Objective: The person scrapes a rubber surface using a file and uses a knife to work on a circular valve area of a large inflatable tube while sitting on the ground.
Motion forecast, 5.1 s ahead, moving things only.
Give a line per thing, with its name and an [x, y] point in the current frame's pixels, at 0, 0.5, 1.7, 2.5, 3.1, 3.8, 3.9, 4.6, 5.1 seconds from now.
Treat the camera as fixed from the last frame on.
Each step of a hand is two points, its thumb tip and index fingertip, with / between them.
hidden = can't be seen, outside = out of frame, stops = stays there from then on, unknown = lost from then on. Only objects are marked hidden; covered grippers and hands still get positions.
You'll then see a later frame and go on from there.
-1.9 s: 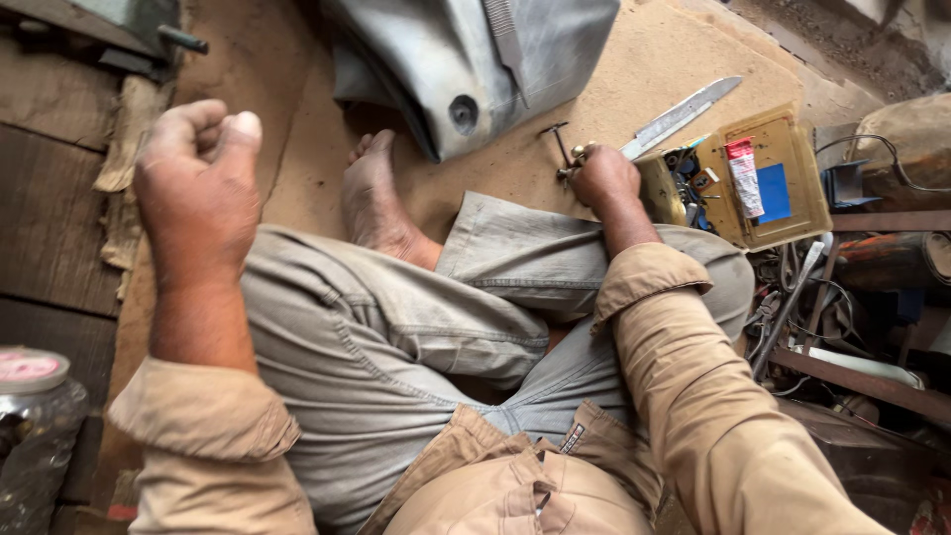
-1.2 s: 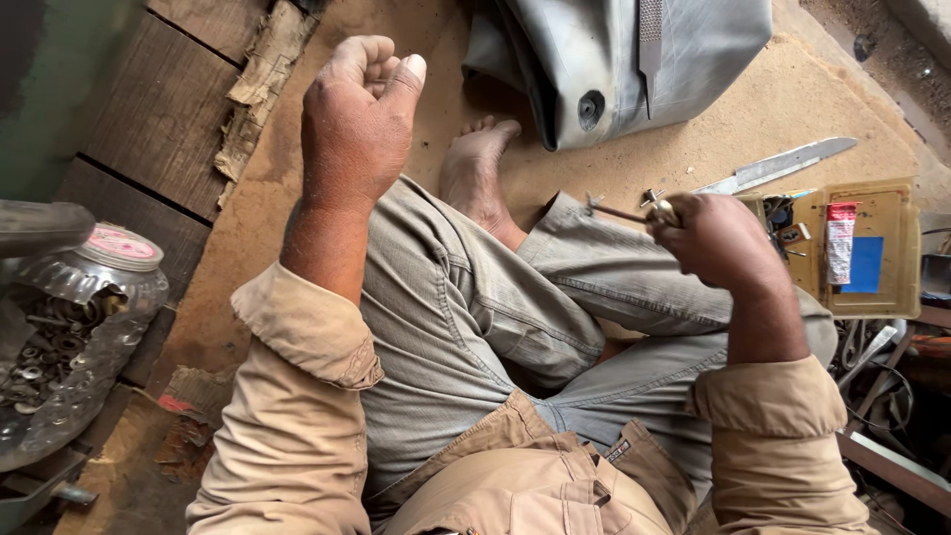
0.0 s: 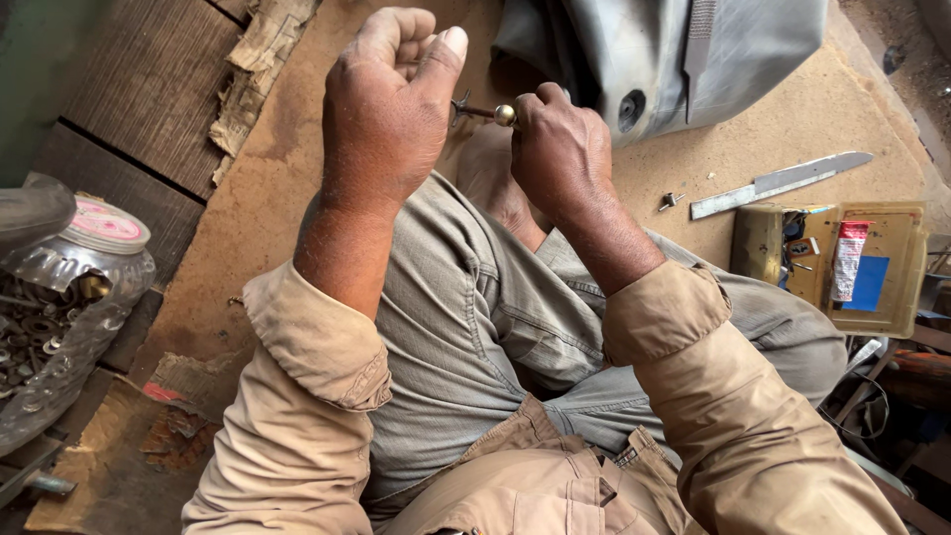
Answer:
cross-headed metal valve tool: [478, 111] [474, 114] [468, 129] [474, 127] [472, 130] [475, 123] [476, 124] [477, 124] [488, 109]
tire pressure gauge with brass tip: [507, 116] [488, 143] [481, 164] [487, 165] [485, 163] [486, 159] [486, 160] [491, 159] [526, 125]
left hand: [458, 33]/[433, 25] [450, 30]/[442, 35] [446, 27]/[440, 62] [448, 31]/[433, 88] [446, 33]/[435, 90] [447, 35]/[429, 96] [446, 34]/[423, 96] [448, 33]/[440, 81] [451, 38]/[430, 37]
right hand: [523, 124]/[526, 120] [503, 142]/[496, 115] [498, 152]/[488, 128] [505, 146]/[499, 131] [498, 150]/[492, 129] [497, 150]/[496, 126] [501, 149]/[497, 126] [508, 150]/[502, 130] [525, 131]/[523, 111]

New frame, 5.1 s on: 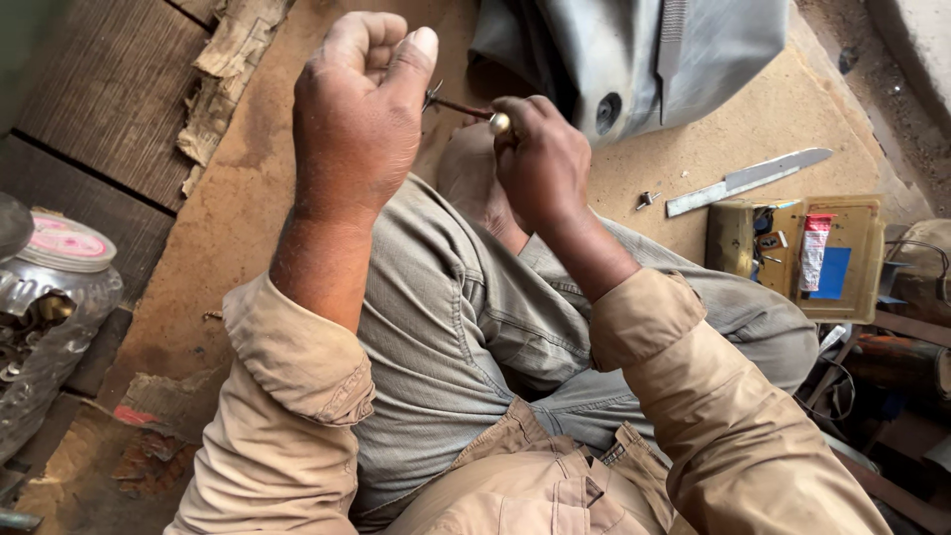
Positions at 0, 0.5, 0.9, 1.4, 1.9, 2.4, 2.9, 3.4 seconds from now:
cross-headed metal valve tool: [464, 108] [472, 93] [486, 31] outside [465, 104] [483, 24] [478, 72] [473, 115]
tire pressure gauge with brass tip: [502, 125] [526, 199] [527, 176] [546, 74] [517, 68] [510, 9] [487, 63] [504, 116]
left hand: [426, 37]/[404, 36] [416, 43]/[387, 33] [505, 65]/[468, 66] outside/[483, 48] outside outside outside outside
right hand: [502, 131]/[499, 110] [509, 125]/[505, 116] [509, 99]/[510, 85] [508, 89]/[522, 69] [508, 82]/[505, 64] [504, 9]/[505, 1] [476, 90]/[491, 58] [495, 119]/[494, 103]

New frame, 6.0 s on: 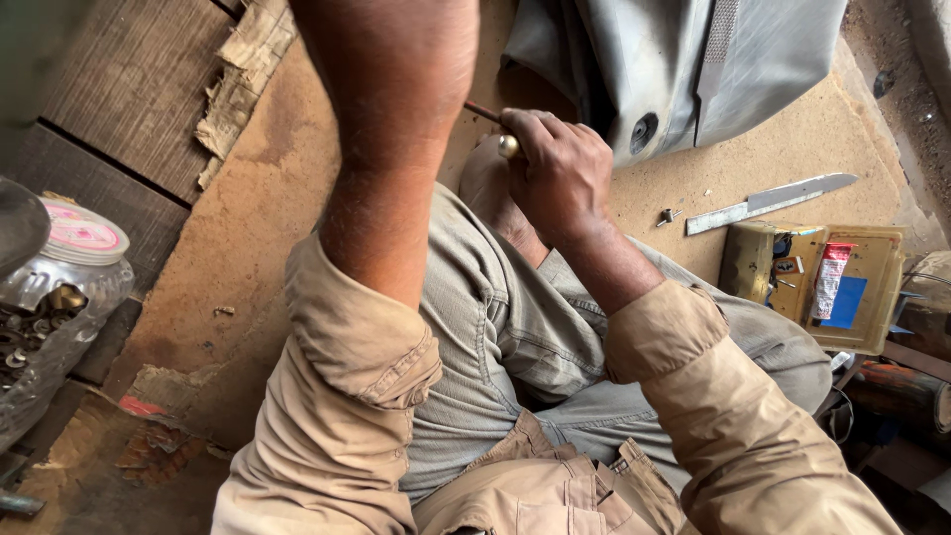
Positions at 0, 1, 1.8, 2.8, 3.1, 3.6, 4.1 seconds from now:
cross-headed metal valve tool: [484, 113] [403, 29] [761, 94] [770, 169] [765, 185] [705, 180] [705, 180]
tire pressure gauge with brass tip: [510, 147] [448, 67] [713, 236] [709, 231] [722, 253] [867, 359] outside
left hand: outside [708, 144]/[708, 118] outside [647, 108]/[624, 74] [604, 86]/[583, 49] [615, 73]/[596, 33] [607, 42]/[590, 0]
right hand: [511, 134]/[506, 114] [453, 64]/[457, 53] [748, 158]/[740, 155] [766, 181]/[762, 186] [781, 195]/[769, 196] outside/[940, 337] [658, 495]/[657, 495]

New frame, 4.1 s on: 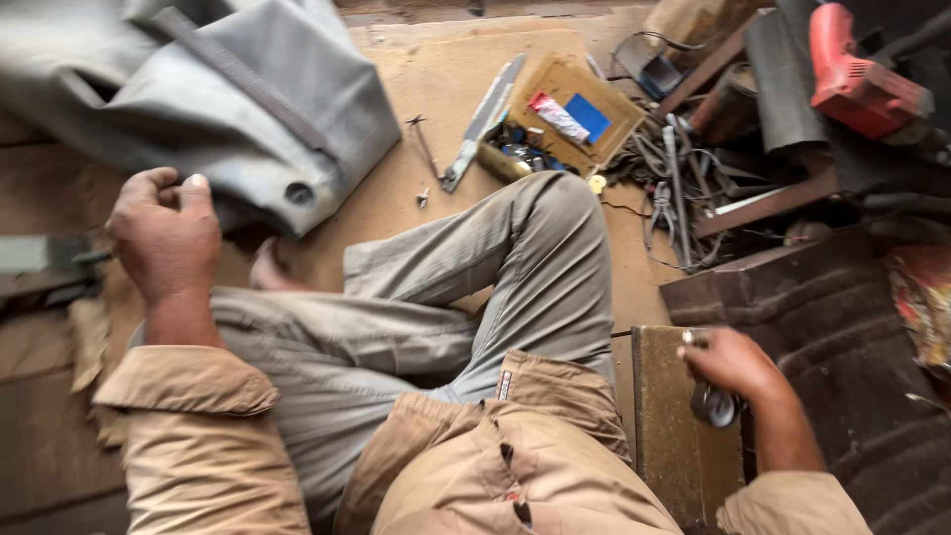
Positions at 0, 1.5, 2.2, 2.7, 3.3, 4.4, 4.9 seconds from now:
tire pressure gauge with brass tip: [713, 398] [699, 425] hidden hidden hidden hidden hidden
gray rubber inner tube: [215, 101] [215, 101] [215, 101] [215, 101] [215, 101] [239, 113] [235, 100]
left hand: [197, 185]/[173, 180] [244, 517]/outside [249, 110]/[233, 115] [214, 127]/[204, 130] [334, 137]/[324, 143] [297, 200]/[293, 206] [276, 195]/[290, 192]
right hand: [681, 344]/[692, 345] [694, 333]/[704, 332] [423, 164]/[435, 162] [430, 196]/[439, 190] [564, 156]/[569, 145] [391, 154]/[393, 153] [374, 158]/[370, 159]

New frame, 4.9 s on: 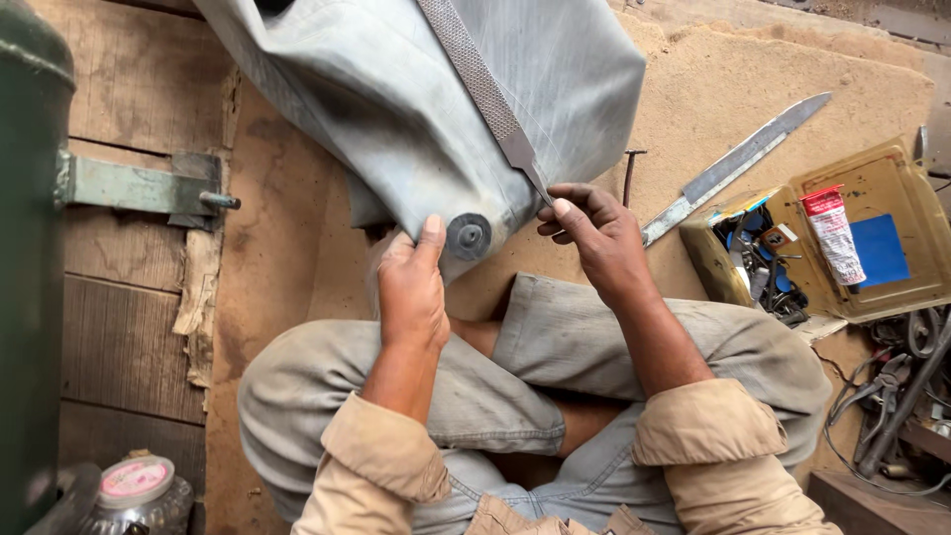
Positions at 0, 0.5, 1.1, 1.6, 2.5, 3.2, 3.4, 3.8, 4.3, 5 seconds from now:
long flat metal file: [478, 82] [478, 82] [478, 82] [478, 82] [478, 82] [478, 82] [455, 59] [488, 255] [584, 188] [529, 256]
gray rubber inner tube: [431, 101] [422, 92] [377, 23] outside [377, 51] [401, 62] [401, 63] [386, 55] [378, 69] [382, 62]
left hand: [430, 217]/[446, 208] [433, 214]/[449, 217] [469, 180]/[460, 185] [473, 154]/[475, 169] [460, 163]/[468, 180] [445, 178]/[460, 193] [447, 175]/[464, 195] [453, 167]/[468, 189] [462, 157]/[470, 189] [495, 208]/[483, 191]
right hand: [562, 203]/[553, 191] [566, 200]/[556, 205] [560, 198]/[552, 211] [579, 206]/[608, 176] [563, 234]/[567, 224] [565, 209]/[560, 213] [575, 162]/[561, 189] [560, 332]/[555, 336] [627, 246]/[595, 276] [589, 311]/[595, 272]

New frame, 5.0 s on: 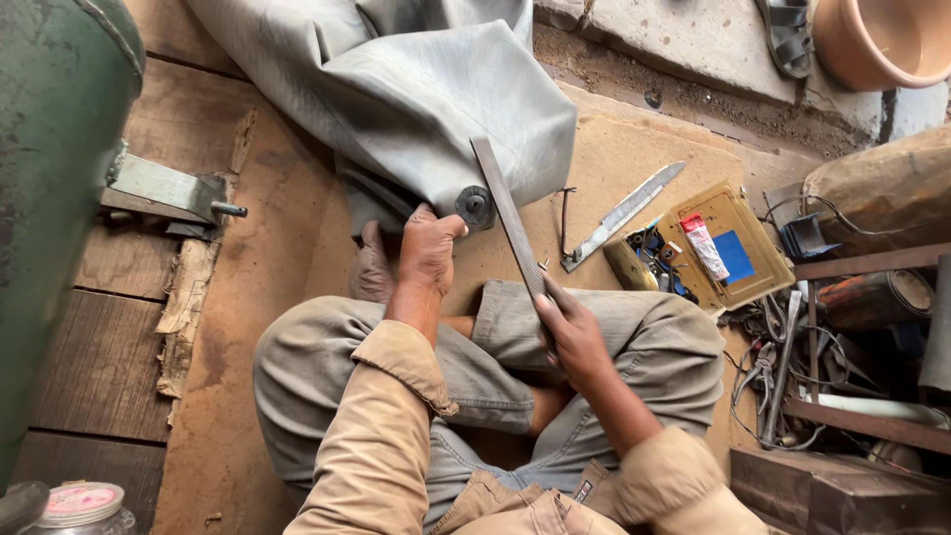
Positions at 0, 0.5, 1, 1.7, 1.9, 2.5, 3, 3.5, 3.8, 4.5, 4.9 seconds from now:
long flat metal file: [510, 220] [472, 142] [503, 230] [476, 176] [487, 127] [465, 116] [469, 164] [501, 250] [473, 118] [490, 144] [468, 174]
left hand: [464, 225]/[455, 212] [466, 226]/[458, 214] [471, 236]/[466, 229] [470, 235]/[464, 234] [468, 234]/[462, 229] [469, 232]/[461, 225] [460, 225]/[461, 215] [463, 230]/[462, 220] [463, 224]/[462, 213] [461, 225]/[458, 215] [462, 226]/[463, 221]
right hand: [542, 303]/[542, 279] [499, 219]/[507, 191] [532, 308]/[538, 273] [502, 265]/[510, 233] [508, 209]/[513, 185] [496, 204]/[503, 177] [497, 253]/[503, 223] [535, 325]/[544, 286] [500, 206]/[509, 179] [516, 235]/[520, 209] [499, 256]/[504, 227]

